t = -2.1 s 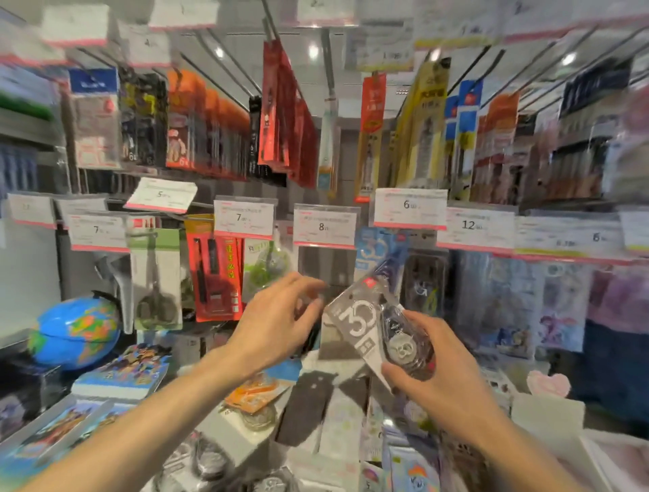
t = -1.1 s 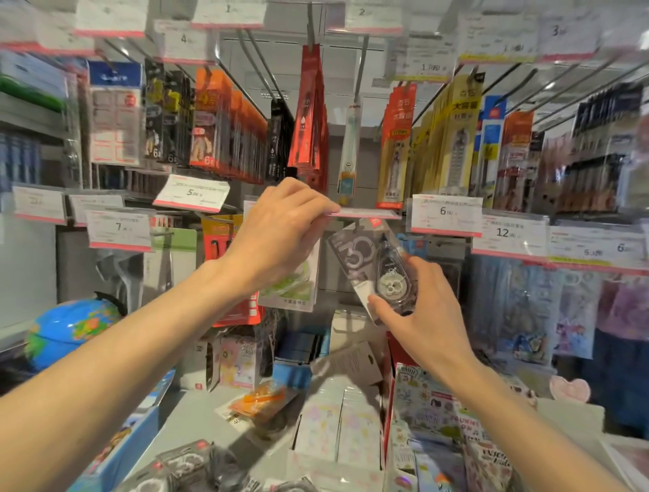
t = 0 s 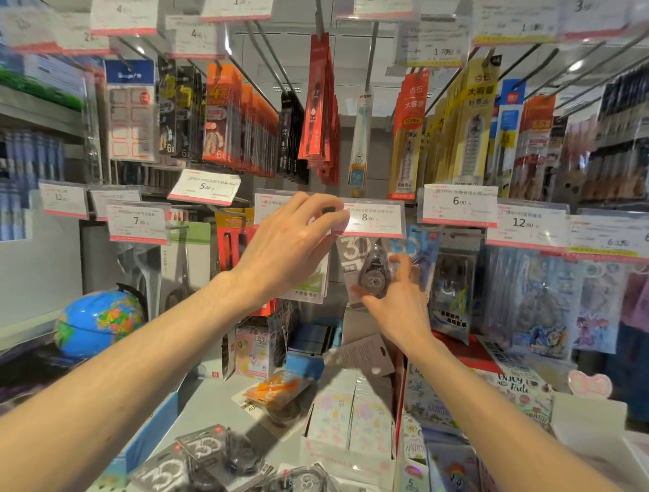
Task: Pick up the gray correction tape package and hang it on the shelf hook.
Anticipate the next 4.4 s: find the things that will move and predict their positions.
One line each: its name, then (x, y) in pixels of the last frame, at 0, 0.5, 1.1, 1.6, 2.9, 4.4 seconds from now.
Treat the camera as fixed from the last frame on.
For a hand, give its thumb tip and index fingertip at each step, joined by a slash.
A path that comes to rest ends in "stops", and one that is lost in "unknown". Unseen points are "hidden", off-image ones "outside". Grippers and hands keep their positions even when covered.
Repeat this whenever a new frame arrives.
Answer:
gray correction tape package: (365, 270) (351, 264) (351, 264) (351, 264) (351, 264) hidden
gray correction tape package: (299, 480) (299, 480) outside (311, 390) (405, 278) (360, 277)
left hand: (332, 233)/(341, 215) (285, 338)/(295, 309) (245, 452)/(239, 453) (265, 368)/(274, 376) (339, 235)/(341, 208) (338, 279)/(334, 248)
right hand: (354, 289)/(390, 258) (336, 350)/(348, 328) outside/(287, 460) (329, 403)/(343, 372) (419, 292)/(421, 280) (364, 281)/(373, 273)

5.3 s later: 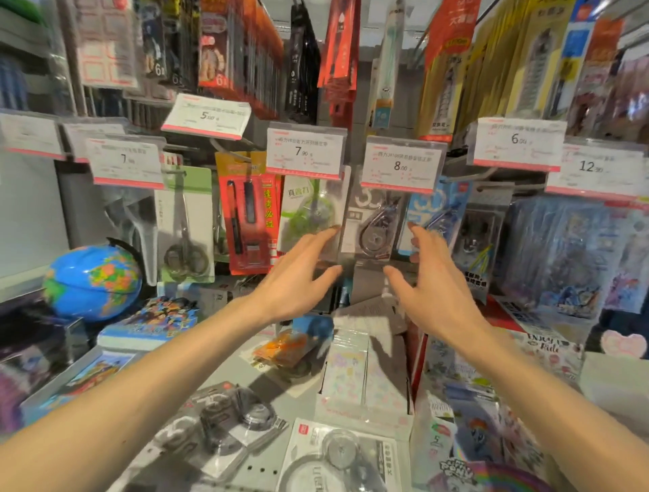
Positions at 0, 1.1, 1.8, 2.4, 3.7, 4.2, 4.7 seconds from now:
gray correction tape package: (243, 414) (224, 370) (387, 288) (478, 229) (407, 227) (390, 226) (373, 219)
left hand: (341, 264)/(338, 221) (215, 352)/(216, 321) (354, 272)/(356, 239) (358, 190)/(371, 161) (350, 215)/(351, 207) (357, 228)/(355, 190) (324, 257)/(320, 224)
right hand: (385, 266)/(409, 224) (244, 394)/(257, 361) (387, 332)/(400, 271) (452, 266)/(492, 209) (389, 255)/(428, 204) (382, 256)/(416, 211) (375, 283)/(395, 240)

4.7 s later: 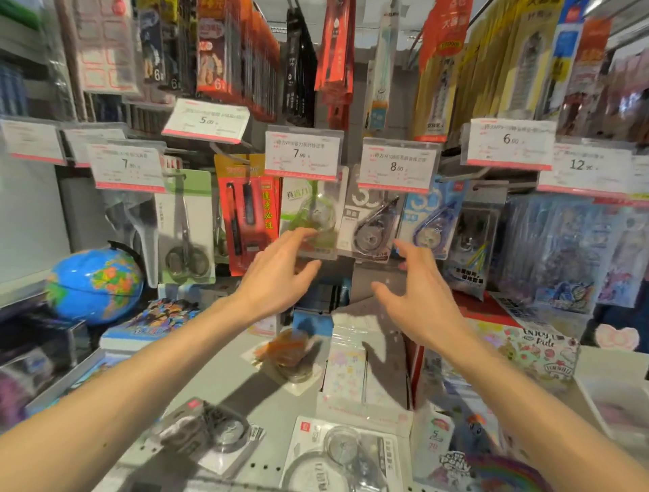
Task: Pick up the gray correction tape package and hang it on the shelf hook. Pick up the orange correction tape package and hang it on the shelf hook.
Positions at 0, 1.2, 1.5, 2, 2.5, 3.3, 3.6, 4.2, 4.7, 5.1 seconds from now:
gray correction tape package: (211, 433) (253, 368) (318, 313) (419, 268) (466, 221) (416, 205) (401, 214) (389, 224) (377, 219) (372, 215)
white 8.00 price tag: (398, 167) (398, 167) (398, 167) (398, 167) (398, 167) (404, 136) (405, 146) (404, 160) stops
left hand: (323, 256)/(318, 224) (234, 344)/(241, 327) (292, 289)/(299, 266) (373, 240)/(373, 215) (357, 211)/(359, 187) (356, 161)/(364, 132) (350, 176)/(361, 145) (359, 245)/(360, 219) (363, 244)/(358, 209) (332, 305)/(329, 278)
right hand: (373, 281)/(393, 238) (262, 384)/(269, 343) (326, 341)/(335, 296) (403, 304)/(429, 257) (440, 263)/(482, 216) (401, 239)/(441, 199) (390, 242)/(427, 206) (398, 242)/(413, 219) (389, 248)/(409, 219) (372, 309)/(377, 281)

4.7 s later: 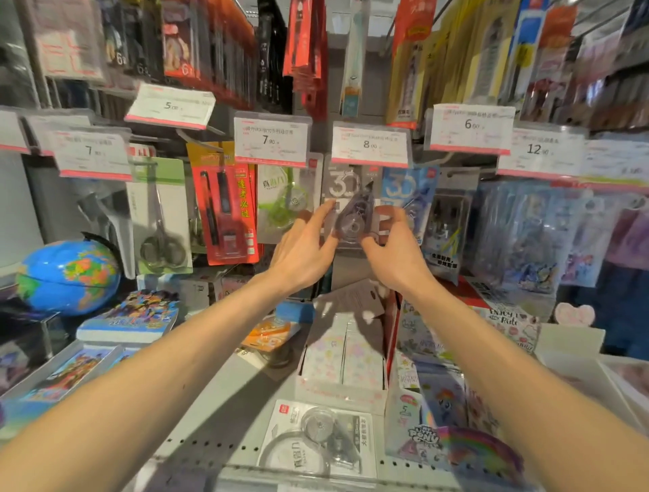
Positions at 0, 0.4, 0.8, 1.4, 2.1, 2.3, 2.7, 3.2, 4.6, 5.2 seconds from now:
white correction tape package: (319, 439) (319, 439) (306, 443) (290, 427) (275, 300) (303, 289) (381, 265) (414, 223) (363, 212) (345, 202)
white 8.00 price tag: (371, 145) (371, 145) (371, 145) (371, 145) (371, 145) (371, 145) (371, 145) (375, 130) (371, 145) (371, 145)
left hand: (337, 231)/(333, 196) (307, 291)/(305, 265) (281, 413)/(280, 385) (263, 405)/(270, 377) (254, 265)/(266, 252) (285, 248)/(298, 234) (349, 222)/(358, 211) (344, 145)/(351, 142) (348, 229)/(335, 185) (315, 248)/(304, 219)
right hand: (363, 234)/(383, 206) (345, 293)/(351, 266) (316, 435)/(332, 410) (300, 438)/(312, 402) (275, 300)/(303, 262) (310, 290)/(322, 266) (392, 265)/(393, 253) (420, 222)/(421, 212) (373, 223)/(399, 174) (364, 249)/(384, 216)

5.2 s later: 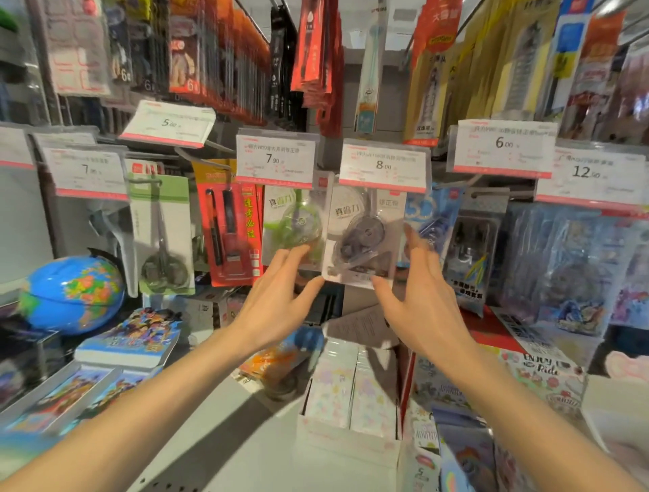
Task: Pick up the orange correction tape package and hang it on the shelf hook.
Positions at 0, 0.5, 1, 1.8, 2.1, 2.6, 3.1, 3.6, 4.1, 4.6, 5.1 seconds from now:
orange correction tape package: (269, 362) (269, 362) (275, 360) (238, 364) (289, 299) (324, 235) (305, 222) (298, 230) (290, 232) (294, 224) (292, 222)
white 7.00 price tag: (276, 159) (276, 159) (276, 159) (276, 159) (276, 159) (276, 159) (273, 134) (276, 159) stops
left hand: (322, 275)/(312, 241) (260, 357)/(242, 352) (250, 369)/(246, 363) (229, 303)/(233, 311) (222, 247)/(227, 236) (226, 184)/(233, 146) (222, 189)/(225, 124) (230, 209)/(236, 152) (268, 236)/(265, 187) (267, 239)/(261, 190) (222, 351)/(234, 341)
right hand: (376, 277)/(399, 241) (311, 364)/(322, 354) (312, 394)/(319, 387) (244, 382)/(250, 345) (286, 310)/(295, 296) (318, 251)/(328, 236) (298, 231)/(311, 216) (295, 232)/(303, 216) (284, 225)/(323, 202) (285, 249)/(305, 222) (263, 362)/(274, 352)

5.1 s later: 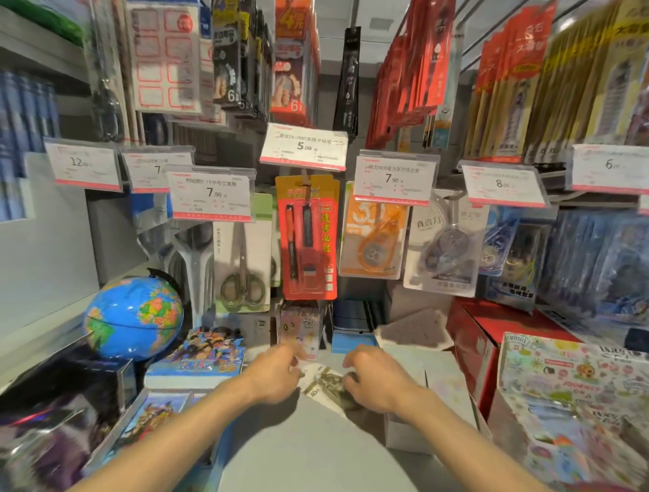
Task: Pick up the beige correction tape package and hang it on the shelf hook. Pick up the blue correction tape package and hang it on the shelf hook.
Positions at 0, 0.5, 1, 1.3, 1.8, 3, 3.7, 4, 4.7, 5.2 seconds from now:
beige correction tape package: (327, 387) (321, 384) (301, 357) (324, 358) (538, 343) (642, 253) (559, 257) (541, 250) (518, 245) (506, 243)
white 6.00 price tag: (610, 168) (610, 168) (610, 168) (610, 168) (610, 168) (605, 158) (597, 168) stops
left hand: (300, 365)/(305, 354) (283, 390)/(295, 387) (280, 351)/(275, 332) (305, 351)/(308, 332) (451, 316)/(457, 292) (594, 221)/(611, 154) (539, 275)/(531, 262) (527, 264)/(505, 224) (516, 285)/(503, 247) (412, 340)/(402, 336)
right hand: (345, 372)/(347, 362) (340, 397)/(340, 375) (316, 384)/(325, 345) (339, 389)/(350, 335) (515, 379)/(514, 314) (636, 263)/(627, 242) (571, 259)/(564, 245) (553, 256)/(554, 234) (535, 267)/(539, 230) (490, 332)/(482, 322)

